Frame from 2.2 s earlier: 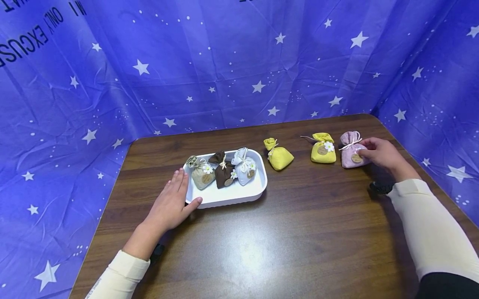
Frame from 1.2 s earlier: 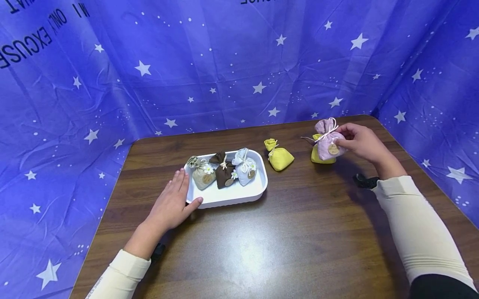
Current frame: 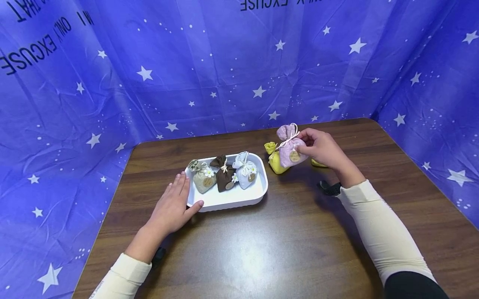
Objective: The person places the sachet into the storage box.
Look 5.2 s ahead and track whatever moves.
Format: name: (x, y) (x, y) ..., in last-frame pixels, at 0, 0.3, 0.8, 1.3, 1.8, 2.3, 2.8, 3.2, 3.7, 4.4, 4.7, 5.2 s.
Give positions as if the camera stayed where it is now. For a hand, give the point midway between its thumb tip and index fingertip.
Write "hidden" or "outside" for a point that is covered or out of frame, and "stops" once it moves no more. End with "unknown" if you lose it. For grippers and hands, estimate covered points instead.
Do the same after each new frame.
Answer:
pink sachet: (291, 149) (278, 153) (264, 156) (250, 159) (232, 163) (217, 168) (208, 179) (204, 184) (204, 191) stops
right hand: (297, 145) (285, 148) (270, 152) (255, 153) (237, 156) (221, 162) (209, 171) (204, 177) (206, 182) (239, 157) (278, 147) (325, 145)

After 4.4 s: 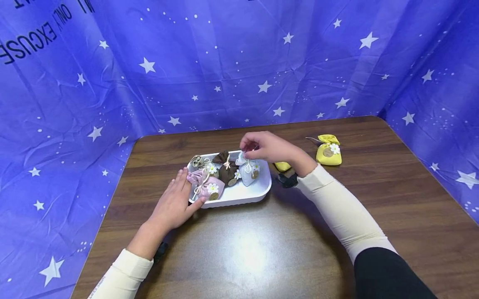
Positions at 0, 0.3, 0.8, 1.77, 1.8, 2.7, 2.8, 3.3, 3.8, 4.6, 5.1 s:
yellow sachet with white flower: (329, 152) (329, 152) (329, 152) (329, 152) (329, 152) (330, 151) (330, 150) (324, 148) (312, 148) (295, 149) (282, 150)
right hand: (243, 154) (283, 144) (331, 143) (336, 149) (336, 149) (335, 148) (335, 147) (328, 144) (316, 144) (300, 145) (288, 144)

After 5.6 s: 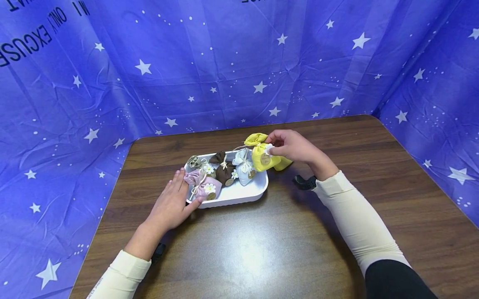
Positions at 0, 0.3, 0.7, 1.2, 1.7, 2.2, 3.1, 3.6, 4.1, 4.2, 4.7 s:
yellow sachet with white flower: (263, 154) (251, 161) (240, 168) (231, 177) (226, 184) stops
plain yellow sachet: (283, 164) (283, 164) (283, 164) (283, 164) (283, 164) (283, 164) (283, 164) (283, 164) (278, 155) stops
right hand: (268, 149) (255, 155) (244, 162) (233, 170) (228, 179) (232, 175) (277, 144) (283, 148) (281, 151) stops

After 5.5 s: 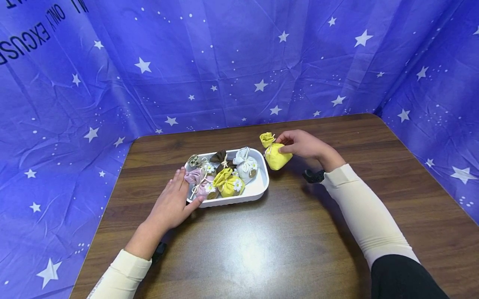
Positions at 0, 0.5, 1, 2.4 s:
plain yellow sachet: (276, 154) (271, 155) (258, 162) hidden
right hand: (278, 148) (272, 150) (260, 157) unknown

